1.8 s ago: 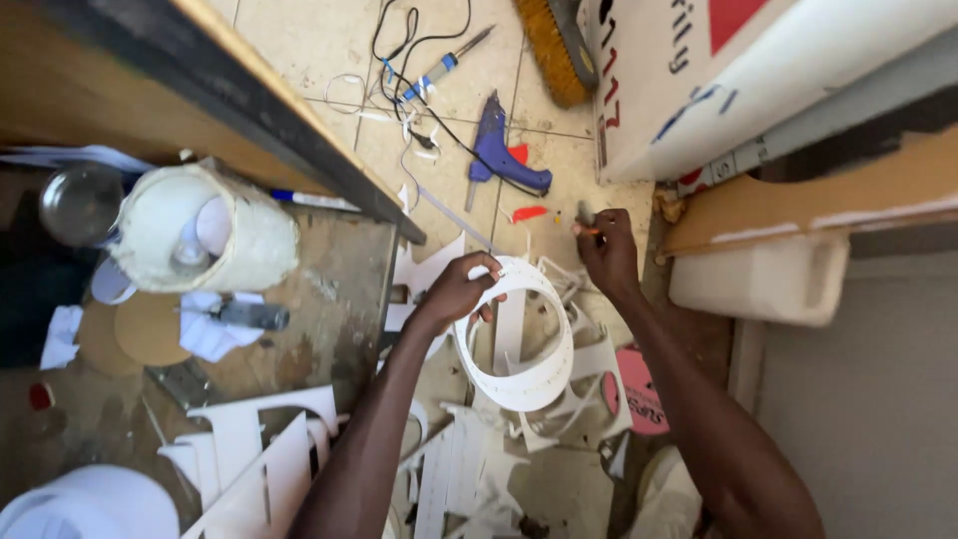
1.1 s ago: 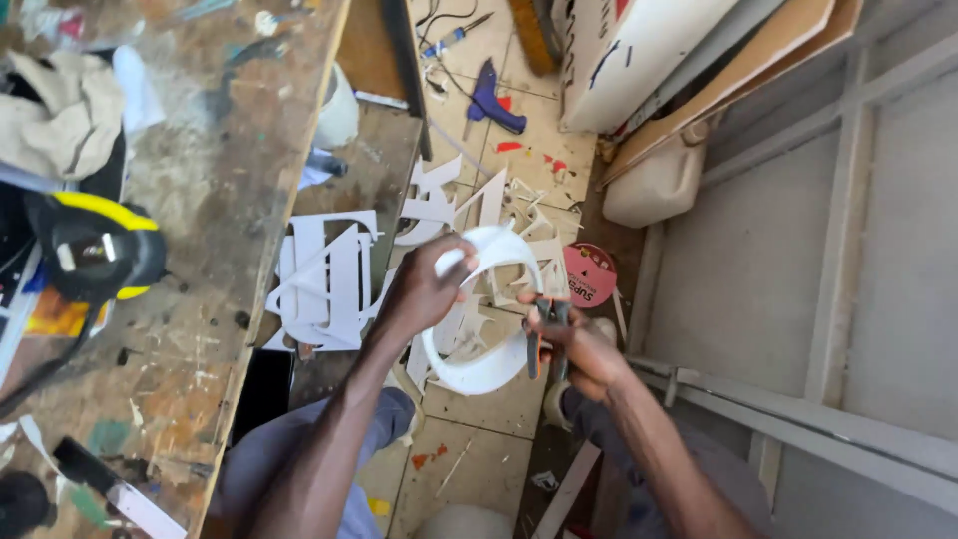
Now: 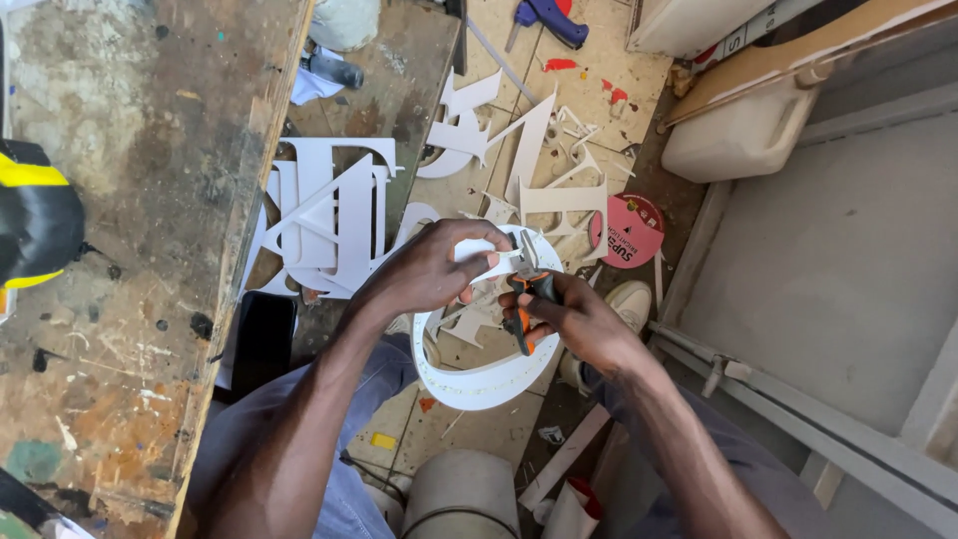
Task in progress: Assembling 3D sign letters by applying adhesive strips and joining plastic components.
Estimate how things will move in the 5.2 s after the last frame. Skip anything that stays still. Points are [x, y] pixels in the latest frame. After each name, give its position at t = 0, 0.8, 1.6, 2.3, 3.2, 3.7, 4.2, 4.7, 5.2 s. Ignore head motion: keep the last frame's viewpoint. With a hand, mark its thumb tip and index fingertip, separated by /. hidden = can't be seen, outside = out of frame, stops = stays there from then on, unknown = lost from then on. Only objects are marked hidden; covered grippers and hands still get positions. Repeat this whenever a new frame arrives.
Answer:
orange and grey pliers: [528, 287] [532, 288] [538, 276] [539, 271] [539, 275] [544, 268] [630, 227] [646, 219] [647, 217]
white 3D letter O: [486, 319] [486, 321] [493, 316] [497, 295] [495, 302] [500, 307] [518, 275] [527, 264] [523, 268]
left hand: [486, 256]/[509, 252] [492, 255]/[505, 265] [497, 253]/[511, 265] [501, 231]/[511, 248] [498, 238]/[513, 256] [501, 243]/[513, 266] [490, 254]/[518, 236] [482, 221]/[492, 219] [476, 196]/[476, 198]
right hand: [517, 299]/[506, 295] [517, 290]/[516, 305] [525, 286]/[525, 301] [526, 284]/[510, 273] [529, 294]/[511, 279] [514, 305]/[527, 310] [583, 234]/[616, 232] [598, 244]/[616, 237] [594, 242]/[610, 234]

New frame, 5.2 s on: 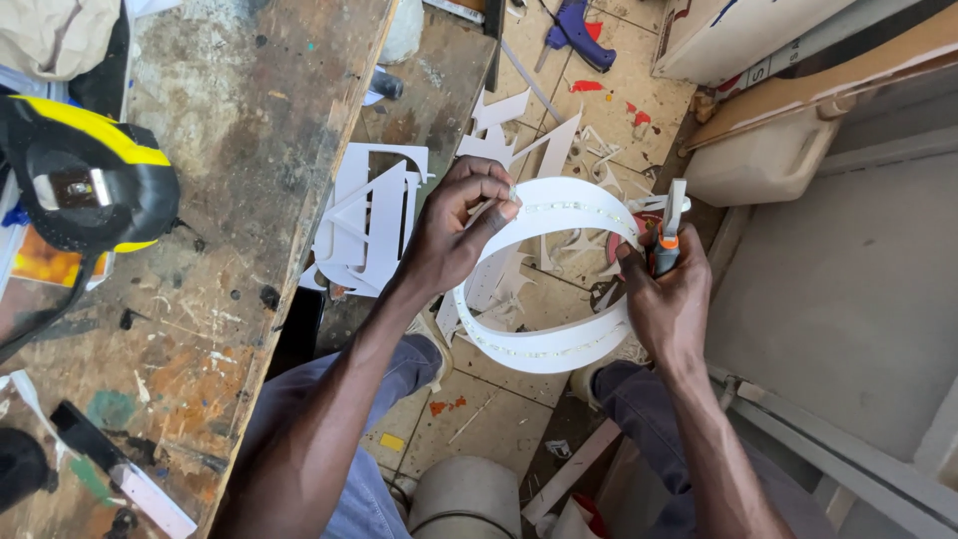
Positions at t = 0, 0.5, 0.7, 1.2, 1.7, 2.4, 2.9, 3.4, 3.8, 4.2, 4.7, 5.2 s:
orange and grey pliers: [671, 232] [660, 230] [656, 232] [644, 232] [635, 237] [660, 232] [681, 224] [677, 222] [696, 211] [721, 218] [811, 232] [777, 230]
white 3D letter O: [549, 274] [544, 278] [540, 282] [534, 280] [528, 299] [541, 279] [552, 265] [557, 270] [554, 222] [531, 291] [555, 311] [516, 288]
white adhesive LED strip: [653, 204] [648, 208] [641, 205] [633, 206] [619, 210] [644, 201] [662, 199] [661, 199] [680, 187] [694, 193] [729, 222] [702, 235]
left hand: [511, 203]/[510, 205] [513, 209]/[530, 216] [505, 199]/[516, 206] [505, 203]/[516, 203] [506, 222]/[509, 187] [520, 225]/[536, 194] [526, 207]/[528, 204] [524, 211]/[523, 219] [473, 173]/[487, 177] [489, 224]/[491, 228] [493, 281]/[501, 282] [453, 294]/[461, 290]
right hand: [618, 254]/[634, 247] [618, 256]/[632, 253] [617, 258]/[631, 252] [609, 256]/[624, 253] [598, 259]/[610, 252] [619, 251]/[635, 247] [626, 245]/[647, 242] [625, 244]/[645, 238] [670, 230]/[681, 227] [670, 225]/[674, 215] [749, 223]/[763, 220] [729, 228]/[742, 230]

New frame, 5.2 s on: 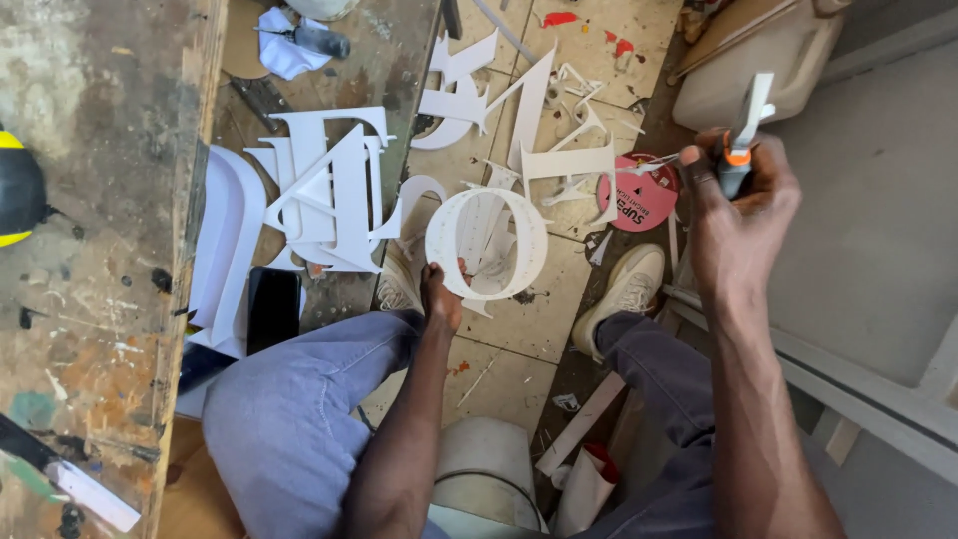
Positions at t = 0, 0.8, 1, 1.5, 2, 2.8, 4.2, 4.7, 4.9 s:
orange and grey pliers: [742, 142] [680, 163] [671, 169] [609, 180] [585, 184] [572, 219] [553, 250] stops
white 3D letter O: [486, 244] [555, 268] stops
white adhesive LED strip: [662, 160] [616, 183] [615, 185] [583, 178] [546, 145] [519, 173] [551, 147] [530, 135] [571, 164]
flat white letter T: [498, 187] [498, 187] [480, 215] hidden hidden hidden hidden hidden [468, 208]
left hand: [437, 258]/[446, 254] [480, 256]/[459, 213] [503, 273]/[469, 233] [531, 159]/[544, 151] [561, 172]/[549, 165] [507, 197]/[509, 207] [547, 139]/[560, 153] [538, 129]/[545, 122] [587, 177]/[601, 164]
right hand: [690, 148]/[705, 148] [640, 178]/[650, 168] [634, 179]/[641, 170] [589, 214]/[585, 196] [560, 212]/[560, 200] [560, 243]/[575, 236] [563, 200]/[568, 180] [629, 189]/[624, 165] [588, 203]/[599, 164]

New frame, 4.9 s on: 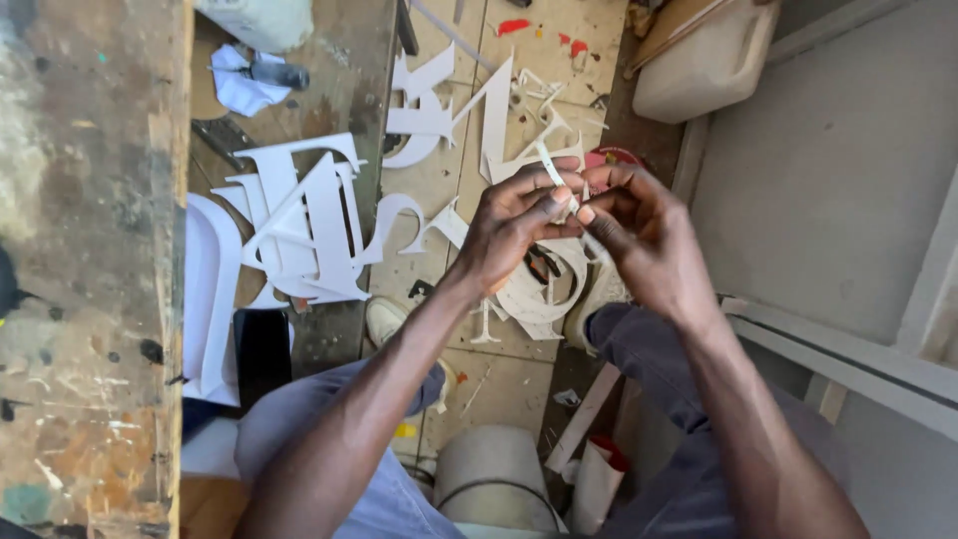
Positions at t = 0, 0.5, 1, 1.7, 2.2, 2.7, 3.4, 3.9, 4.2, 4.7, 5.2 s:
white adhesive LED strip: [557, 177] [626, 137] [684, 111] [948, 60] [649, 131] [703, 127] [673, 115] [669, 110] [661, 125] [604, 133] [649, 129]
flat white letter N: [497, 117] [497, 117] [497, 117] [497, 117] [497, 117] [497, 117] [497, 117] [497, 117] [497, 117] [505, 112] [557, 100]
flat white letter L: [516, 169] [537, 175] [570, 173] [513, 203] [548, 207] [505, 259] [508, 265] [488, 231] [501, 294] stops
left hand: [574, 188]/[585, 173] [497, 204]/[477, 190] [521, 191]/[514, 187] [477, 213]/[473, 206] [518, 182]/[511, 175] [518, 206]/[512, 187] [530, 299]/[533, 260] [482, 254]/[477, 230] [491, 293]/[492, 294] [501, 180]/[485, 169] [549, 161]/[523, 134]
right hand: [579, 214]/[584, 174] [642, 176]/[634, 150] [695, 141]/[692, 130] [937, 97]/[945, 76] [675, 154]/[669, 125] [722, 138]/[717, 122] [693, 135]/[688, 116] [688, 127]/[685, 105] [686, 151]/[678, 124] [627, 162]/[619, 154] [669, 160]/[660, 152]

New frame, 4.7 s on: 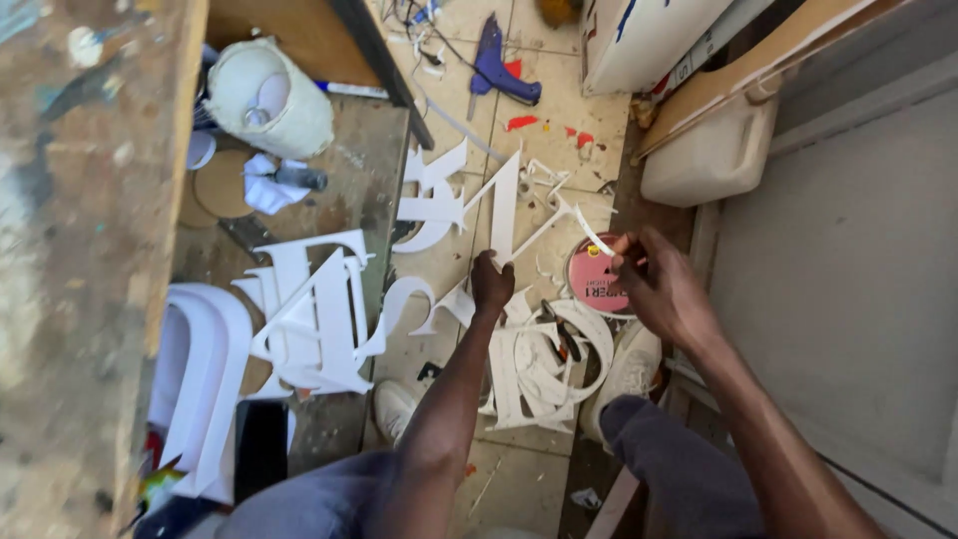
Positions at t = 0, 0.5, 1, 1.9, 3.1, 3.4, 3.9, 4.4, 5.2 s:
white adhesive LED strip: [594, 234] [636, 233] [719, 200] [692, 203] [537, 278] [526, 274] [510, 287] stops
flat white letter N: [504, 207] [551, 198] [641, 392] [516, 372] [456, 364] [527, 319] [531, 401] [517, 414] [484, 390]
left hand: [509, 261]/[494, 250] [555, 246]/[530, 219] [538, 346]/[553, 277] [489, 275]/[506, 246] [474, 261]/[475, 257] [496, 263]/[507, 242] [508, 302]/[529, 275] [508, 316]/[533, 281] [511, 310]/[533, 291]
right hand: [618, 263]/[611, 254] [659, 263]/[649, 255] [709, 252]/[711, 240] [675, 246]/[677, 243] [534, 309]/[536, 255] [531, 296]/[516, 313] [522, 302]/[517, 337] [525, 304]/[528, 344] [520, 303]/[532, 350]

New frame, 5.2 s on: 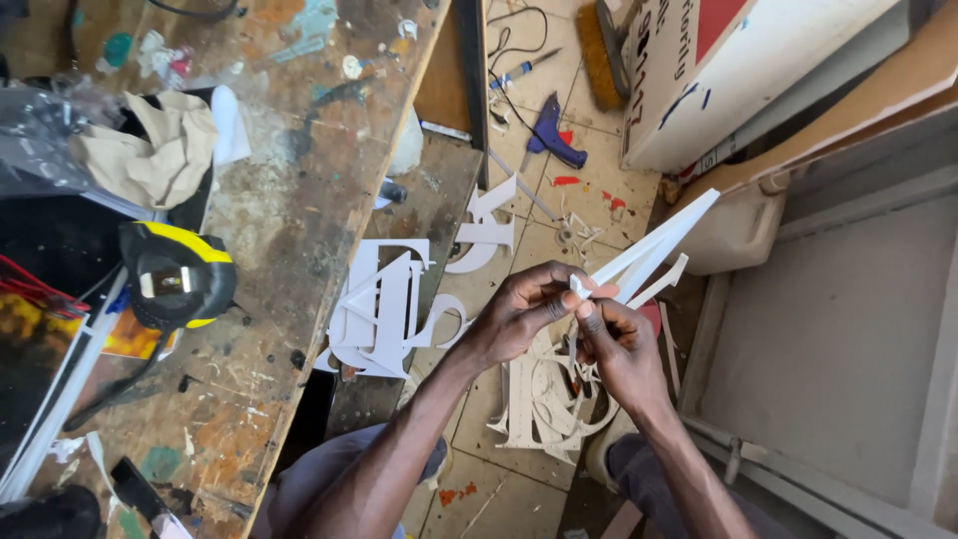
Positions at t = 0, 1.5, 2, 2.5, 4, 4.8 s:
flat white letter N: [647, 258] [579, 242] [601, 255] [596, 268] [629, 269] [632, 267]
left hand: [581, 298]/[599, 288] [563, 291]/[573, 276] [572, 291]/[587, 279] [569, 298]/[579, 281] [567, 289]/[578, 276] [572, 291]/[587, 283]
right hand: [578, 305]/[581, 345] [571, 312]/[566, 305] [572, 307]/[572, 305] [573, 305]/[571, 309] [580, 294]/[578, 305] [581, 294]/[585, 313]

